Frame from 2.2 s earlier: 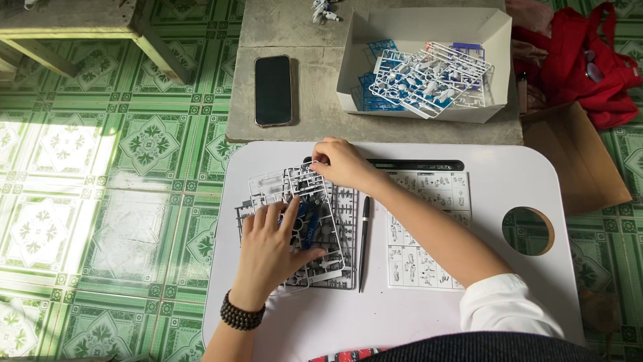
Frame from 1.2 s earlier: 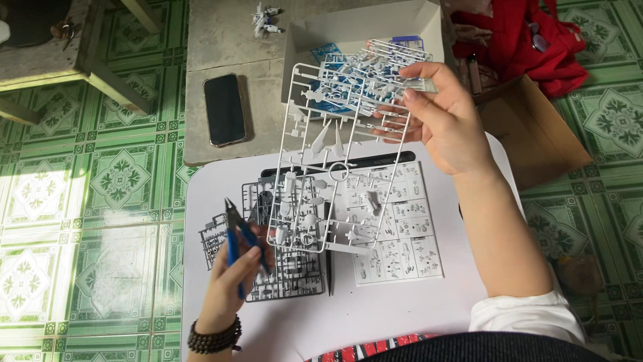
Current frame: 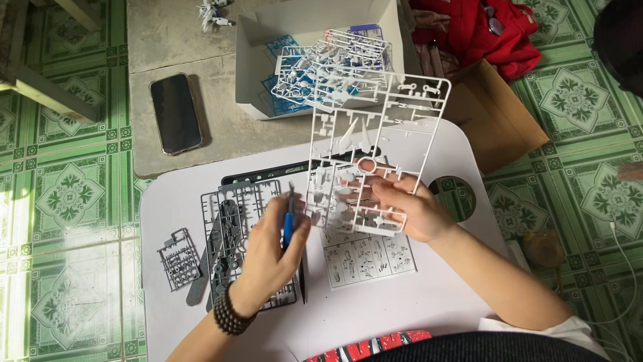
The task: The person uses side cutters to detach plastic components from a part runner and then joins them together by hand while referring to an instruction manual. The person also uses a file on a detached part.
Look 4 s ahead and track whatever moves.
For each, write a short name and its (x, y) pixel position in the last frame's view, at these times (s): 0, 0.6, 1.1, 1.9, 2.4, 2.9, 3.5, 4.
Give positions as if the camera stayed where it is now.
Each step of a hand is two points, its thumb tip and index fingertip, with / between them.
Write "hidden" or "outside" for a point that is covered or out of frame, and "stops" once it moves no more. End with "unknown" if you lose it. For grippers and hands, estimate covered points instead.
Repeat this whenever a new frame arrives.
white plastic part runner: (370, 151) (384, 159) (384, 159) (382, 161) (383, 161) (385, 161) (361, 173) (356, 190)
blue-handled side cutters: (288, 219) (330, 246) (324, 246) (323, 244) (323, 244) (325, 243) (309, 234) (287, 227)
left hand: (305, 221)/(302, 206) (329, 237)/(352, 238) (324, 234)/(329, 219) (330, 234)/(337, 243) (330, 236)/(342, 237) (333, 239)/(334, 247) (315, 260)/(297, 218) (280, 223)/(306, 209)
right hand: (379, 192)/(377, 196) (380, 204)/(362, 189) (381, 204)/(363, 186) (381, 206)/(363, 182) (381, 207)/(362, 183) (381, 208)/(363, 184) (377, 207)/(351, 196) (381, 196)/(354, 186)

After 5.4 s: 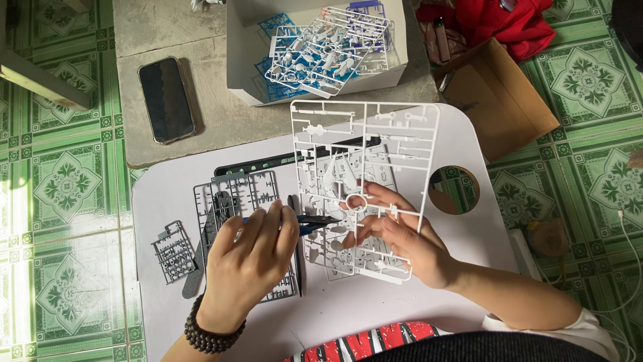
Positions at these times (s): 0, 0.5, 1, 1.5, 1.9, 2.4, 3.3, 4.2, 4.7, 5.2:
white plastic part runner: (362, 186) (371, 186) (358, 189) (370, 179) (373, 175) (365, 179) (349, 182) (365, 169) (367, 172) (355, 178)
blue-handled side cutters: (301, 223) (304, 224) (303, 228) (312, 263) (330, 262) (328, 261) (328, 257) (323, 252) (333, 260) (334, 259)
left hand: (290, 217)/(286, 214) (279, 219)/(285, 215) (285, 224)/(284, 223) (317, 285)/(325, 255) (334, 265)/(349, 271) (337, 258)/(347, 270) (333, 255)/(338, 270) (326, 244)/(348, 237) (337, 249)/(346, 270) (337, 253)/(355, 254)
right hand: (386, 226)/(366, 188) (387, 230)/(367, 194) (376, 226)/(356, 200) (386, 219)/(366, 190) (386, 226)/(369, 192) (380, 226)/(361, 196) (375, 227)/(359, 194) (383, 200)/(373, 163) (382, 212)/(370, 177) (378, 228)/(369, 191)

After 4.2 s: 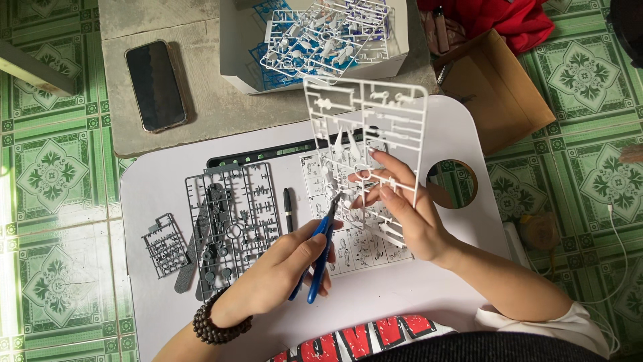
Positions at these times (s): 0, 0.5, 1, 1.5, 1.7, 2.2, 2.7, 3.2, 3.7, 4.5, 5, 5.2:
white plastic part runner: (364, 159) (367, 163) (354, 168) (359, 168) (382, 154) (369, 159) (353, 172) (349, 176) (350, 170) (338, 183) stops
blue-handled side cutters: (320, 244) (332, 252) (333, 251) (331, 251) (319, 248) (293, 219) (305, 228) (300, 228) (276, 218) (267, 237) (268, 237) (264, 233)
left hand: (323, 236)/(345, 229) (335, 241)/(344, 262) (335, 245)/(352, 246) (336, 246)/(349, 253) (327, 244)/(340, 249) (274, 231)/(289, 199) (279, 242)/(301, 210) (280, 240)/(300, 211) (260, 237)/(282, 198) (295, 254)/(317, 221) (292, 255)/(314, 221) (289, 243)/(307, 214)
right hand: (382, 191)/(372, 154) (381, 204)/(370, 168) (377, 220)/(367, 182) (380, 215)/(371, 181) (395, 191)/(378, 163) (391, 190)/(371, 167) (382, 196)/(359, 173) (372, 197)/(353, 178) (375, 197)/(356, 175) (363, 198)/(348, 182) stops

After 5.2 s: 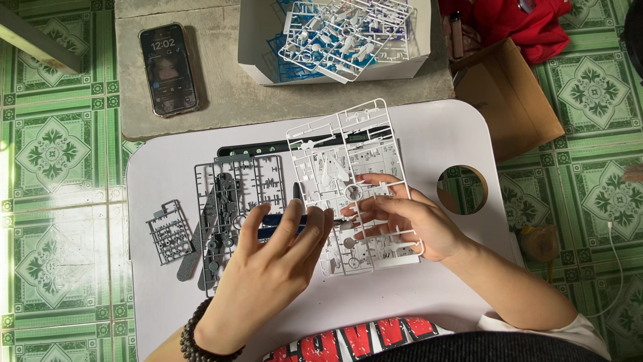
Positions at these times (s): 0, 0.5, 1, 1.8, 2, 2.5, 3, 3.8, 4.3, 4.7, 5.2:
white plastic part runner: (351, 185) (360, 171) (359, 174) (211, 223) (218, 222) (222, 218) stops
blue-handled side cutters: (276, 225) (290, 198) (271, 178) (142, 235) (169, 235) (208, 227) (221, 227) stops
dark gray sanding file: (200, 231) (200, 231) (200, 231) hidden hidden hidden hidden hidden (203, 248) (208, 249) (188, 282)
small white plastic part: hidden hidden hidden hidden (346, 235) (357, 234) (376, 217) (368, 210) (367, 198) stops
left hand: (303, 237)/(324, 209) (287, 211)/(304, 177) (312, 214)/(296, 192) (172, 244)/(161, 242) (181, 248)/(166, 236) (222, 242)/(191, 225) (235, 237)/(205, 218) (172, 272)/(166, 271) (191, 280)/(189, 264) (198, 286)/(192, 264) (183, 331)/(164, 318)
right hand: (375, 195)/(357, 181) (379, 191)/(366, 174) (378, 209)/(362, 180) (351, 232)/(349, 234) (354, 233)/(347, 229) (370, 241)/(355, 226) (382, 219)/(378, 210) (375, 211)/(370, 204) (375, 198)/(372, 194) stops

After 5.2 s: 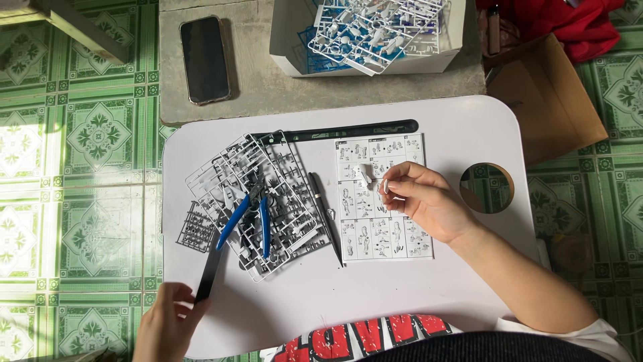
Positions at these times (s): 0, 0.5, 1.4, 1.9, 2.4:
dark gray sanding file: (213, 259) (155, 325) (402, 226) (406, 222) (404, 228)
small white plastic part: (386, 186) (381, 201) (399, 216) hidden hidden
large dark gray part runner: (271, 208) (280, 190) stops
left hand: (207, 304)/(191, 291) (171, 329)/(175, 308) (372, 219)/(365, 215) (377, 217)/(367, 213) (375, 223)/(362, 222)
right hand: (393, 187)/(390, 183) (387, 201)/(383, 192) (403, 216)/(400, 214) (407, 214)/(401, 215) (407, 217)/(406, 219)

